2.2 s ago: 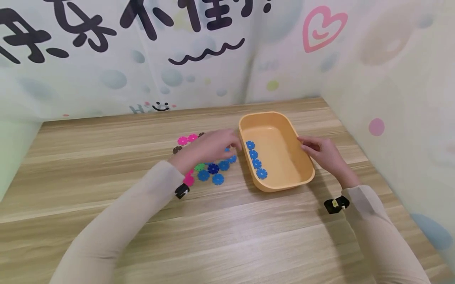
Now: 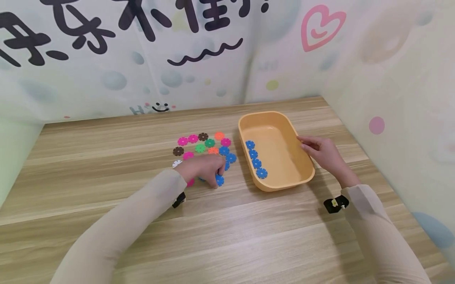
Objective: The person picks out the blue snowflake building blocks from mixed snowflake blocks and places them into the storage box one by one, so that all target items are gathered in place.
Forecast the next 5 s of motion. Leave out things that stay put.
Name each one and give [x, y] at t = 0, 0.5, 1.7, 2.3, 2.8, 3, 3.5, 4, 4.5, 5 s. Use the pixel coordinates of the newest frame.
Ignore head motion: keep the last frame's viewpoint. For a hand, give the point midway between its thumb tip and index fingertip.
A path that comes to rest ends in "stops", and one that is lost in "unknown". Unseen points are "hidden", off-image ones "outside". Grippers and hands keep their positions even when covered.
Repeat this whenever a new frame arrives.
blue snowflake block: [219, 181] [220, 181] [230, 156] [248, 130] [247, 129] [247, 132] [248, 136] stops
left hand: [217, 181] [218, 181] [230, 151] [248, 126] [247, 125] [247, 128] [249, 131] [250, 130] [251, 127] [244, 130]

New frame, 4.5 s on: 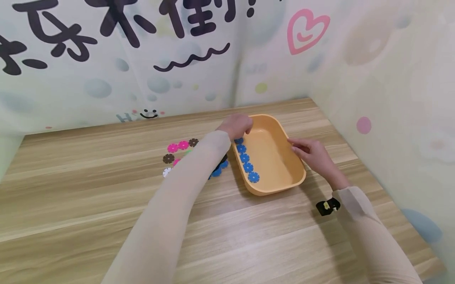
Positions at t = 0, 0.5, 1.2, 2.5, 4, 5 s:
blue snowflake block: [217, 172] [217, 172] [217, 172] [217, 171] [220, 168] [245, 157]
left hand: [241, 131] [234, 134] [211, 166] [217, 173] [221, 163] [247, 151]

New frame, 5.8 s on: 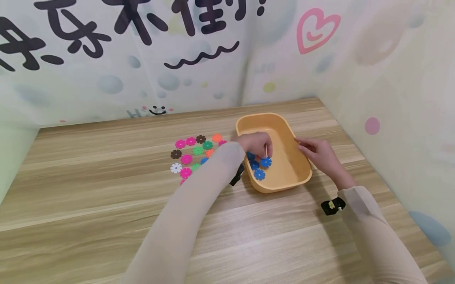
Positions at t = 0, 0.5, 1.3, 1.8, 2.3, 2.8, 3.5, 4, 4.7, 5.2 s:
blue snowflake block: [266, 163] [268, 166] [271, 171] stops
left hand: [265, 156] [266, 161] [269, 165] [268, 158] [259, 146] [236, 154] [230, 160] [230, 160] [231, 161] [232, 157]

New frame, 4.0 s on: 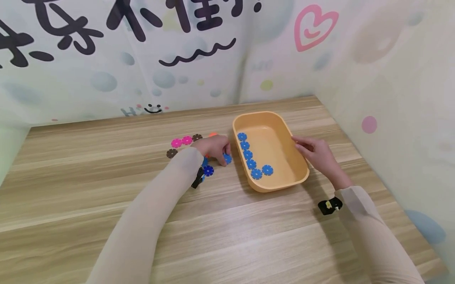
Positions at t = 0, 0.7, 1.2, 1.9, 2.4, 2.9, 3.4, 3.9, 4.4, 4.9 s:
blue snowflake block: [227, 159] [228, 159] [227, 160] [249, 151] [256, 154] [261, 158] stops
left hand: [227, 160] [228, 160] [229, 156] [249, 147] [256, 149] [260, 153] [260, 155] [260, 155] [261, 154] [252, 140]

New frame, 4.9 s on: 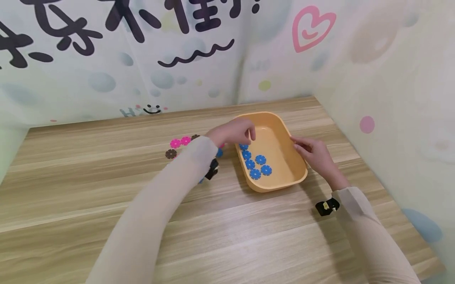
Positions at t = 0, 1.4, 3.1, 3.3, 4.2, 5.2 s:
blue snowflake block: [197, 179] [197, 179] [199, 178] [200, 179] [216, 158] [252, 145]
left hand: [251, 141] [196, 177] [198, 179] [198, 177] [216, 154] [251, 140]

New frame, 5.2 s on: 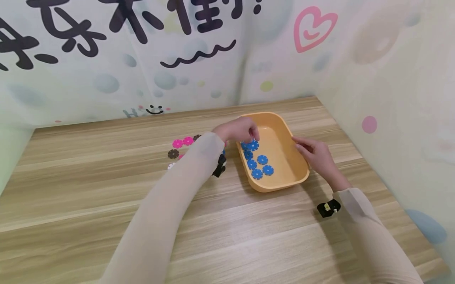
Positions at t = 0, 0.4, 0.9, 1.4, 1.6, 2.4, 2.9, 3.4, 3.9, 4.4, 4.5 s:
left hand: [253, 140] [257, 142] [258, 143] [259, 144] [259, 144] [260, 138] [239, 138] [209, 155] [204, 163] stops

